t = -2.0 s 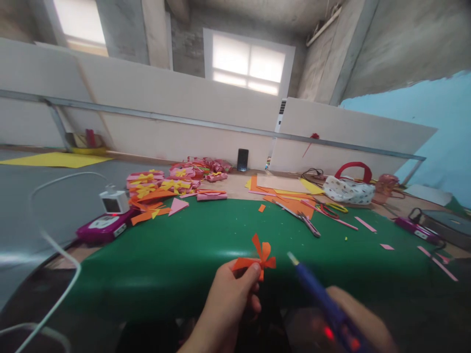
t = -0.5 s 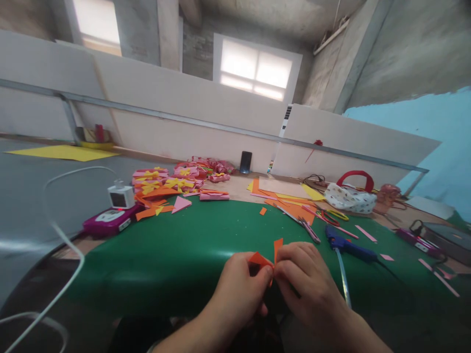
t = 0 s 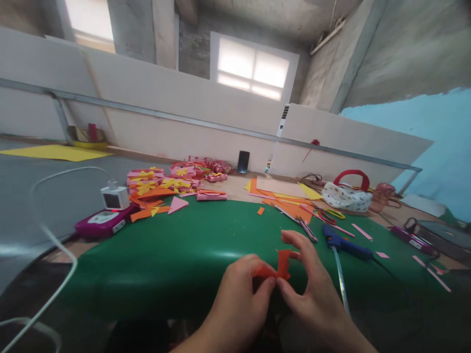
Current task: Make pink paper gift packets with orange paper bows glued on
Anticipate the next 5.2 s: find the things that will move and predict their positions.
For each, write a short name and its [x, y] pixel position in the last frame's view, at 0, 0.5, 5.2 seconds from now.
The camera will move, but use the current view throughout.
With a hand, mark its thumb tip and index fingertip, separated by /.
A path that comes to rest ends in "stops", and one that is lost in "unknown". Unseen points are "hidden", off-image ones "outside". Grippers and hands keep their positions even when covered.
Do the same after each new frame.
orange paper bow: [277, 271] [270, 279] hidden
pink paper gift packet: [211, 195] [211, 195] [242, 220]
left hand: [272, 278]/[282, 285] [275, 283]/[269, 292] [231, 232]/[232, 222]
right hand: [286, 276]/[283, 237] [288, 285]/[281, 254] unknown

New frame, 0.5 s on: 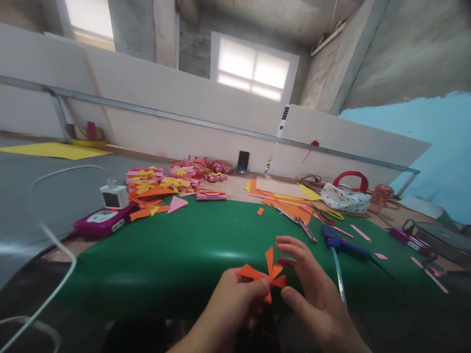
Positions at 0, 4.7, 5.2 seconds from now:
blue hot glue gun: [339, 243] hidden [296, 259]
pink paper gift packet: [211, 195] [242, 220] [253, 225]
left hand: [274, 283]/[269, 292] [230, 232]/[232, 222] [236, 239]/[244, 230]

